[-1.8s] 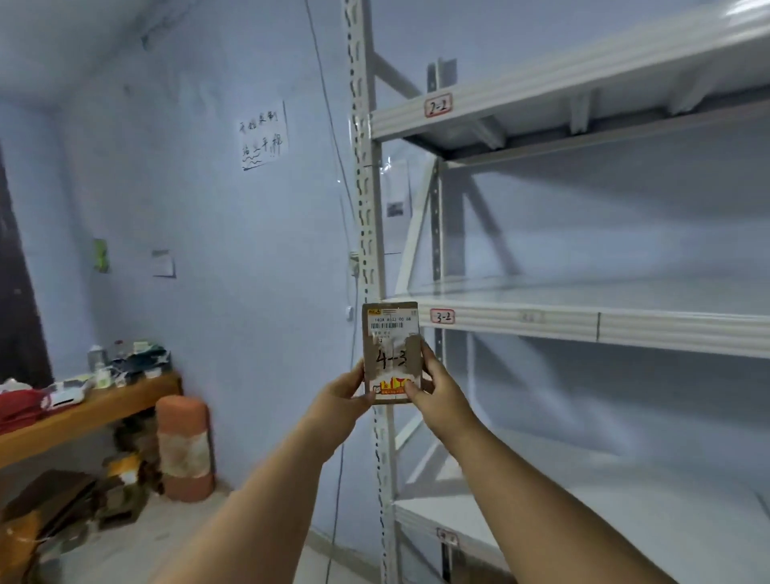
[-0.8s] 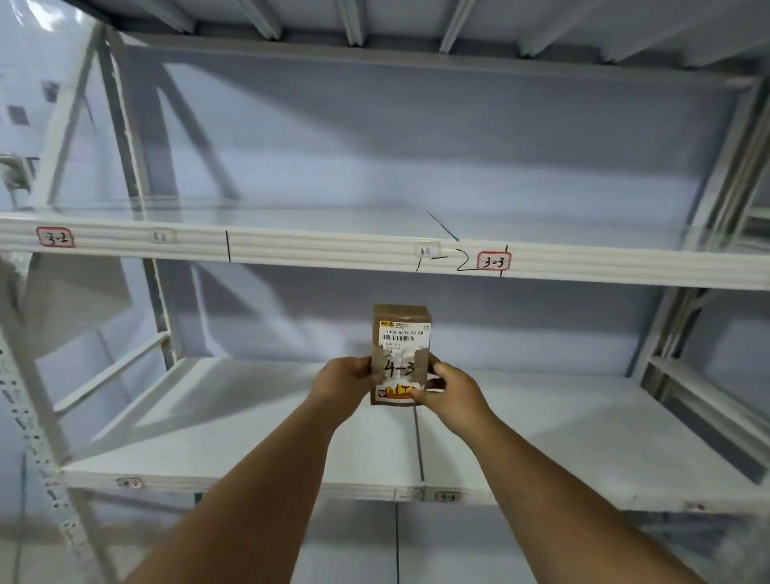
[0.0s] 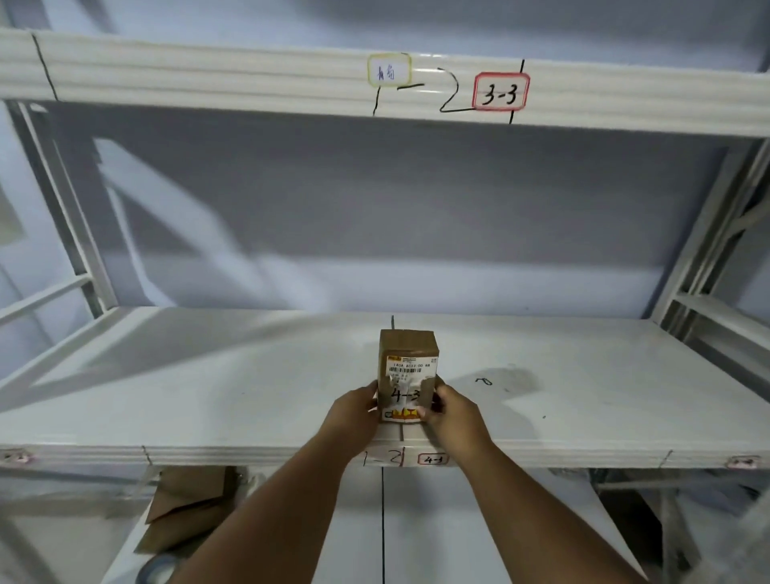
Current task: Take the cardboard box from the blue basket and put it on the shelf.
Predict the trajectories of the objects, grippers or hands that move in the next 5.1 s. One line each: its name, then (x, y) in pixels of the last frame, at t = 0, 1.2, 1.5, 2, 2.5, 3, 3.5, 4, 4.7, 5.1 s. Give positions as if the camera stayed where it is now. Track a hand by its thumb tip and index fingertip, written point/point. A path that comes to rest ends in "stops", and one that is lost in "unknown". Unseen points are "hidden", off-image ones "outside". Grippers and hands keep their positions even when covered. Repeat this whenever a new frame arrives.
right hand: (416, 411)/(420, 391) outside outside outside outside outside outside unknown

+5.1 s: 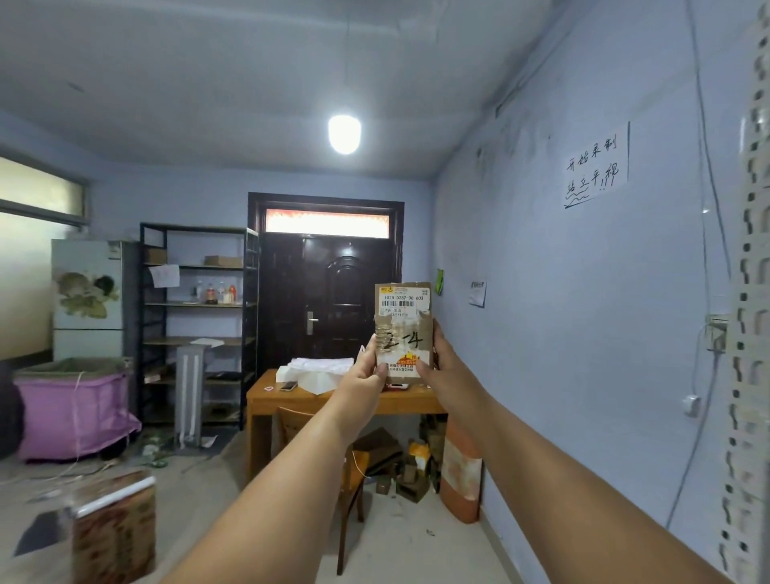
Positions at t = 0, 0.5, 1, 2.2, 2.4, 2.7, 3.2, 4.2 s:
cardboard box marked 2-4: (403, 331) (411, 340) (518, 356) hidden hidden hidden hidden hidden
left hand: (389, 363)/(381, 335) (395, 376)/(387, 345) (499, 393)/(498, 356) unknown
right hand: (414, 361)/(429, 316) (421, 369)/(432, 323) (534, 388)/(537, 332) unknown

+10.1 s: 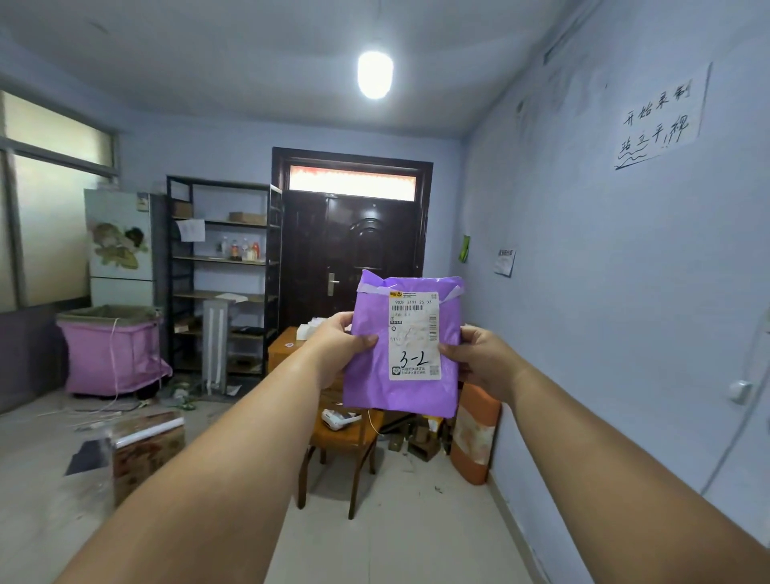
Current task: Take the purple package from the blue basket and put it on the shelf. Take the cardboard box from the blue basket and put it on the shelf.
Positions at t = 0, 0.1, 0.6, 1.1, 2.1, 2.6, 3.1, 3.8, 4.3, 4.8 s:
purple package: (403, 344) (407, 347) (549, 409) outside outside outside outside stops
left hand: (383, 335)/(376, 322) (384, 341)/(382, 328) (510, 394)/(512, 398) outside outside outside (466, 323)/(458, 343) (334, 378)/(319, 389) outside outside
right hand: (435, 348)/(434, 341) (439, 353)/(438, 344) (595, 410)/(595, 406) outside outside outside (544, 338)/(559, 372) (429, 372)/(434, 375) outside outside

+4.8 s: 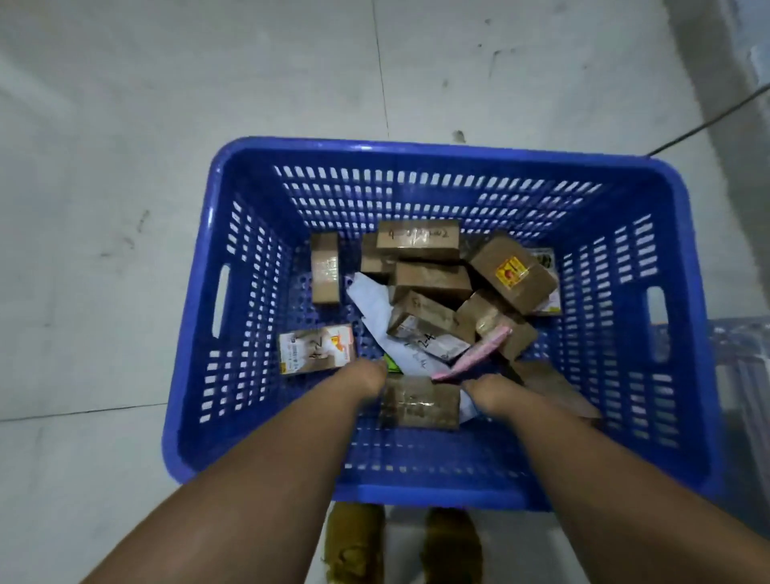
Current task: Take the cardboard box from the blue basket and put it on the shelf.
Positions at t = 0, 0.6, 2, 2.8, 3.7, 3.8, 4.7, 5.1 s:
left hand: (378, 360)/(367, 367) (367, 352)/(351, 384) unknown
right hand: (465, 391)/(472, 389) (443, 356)/(447, 379) unknown

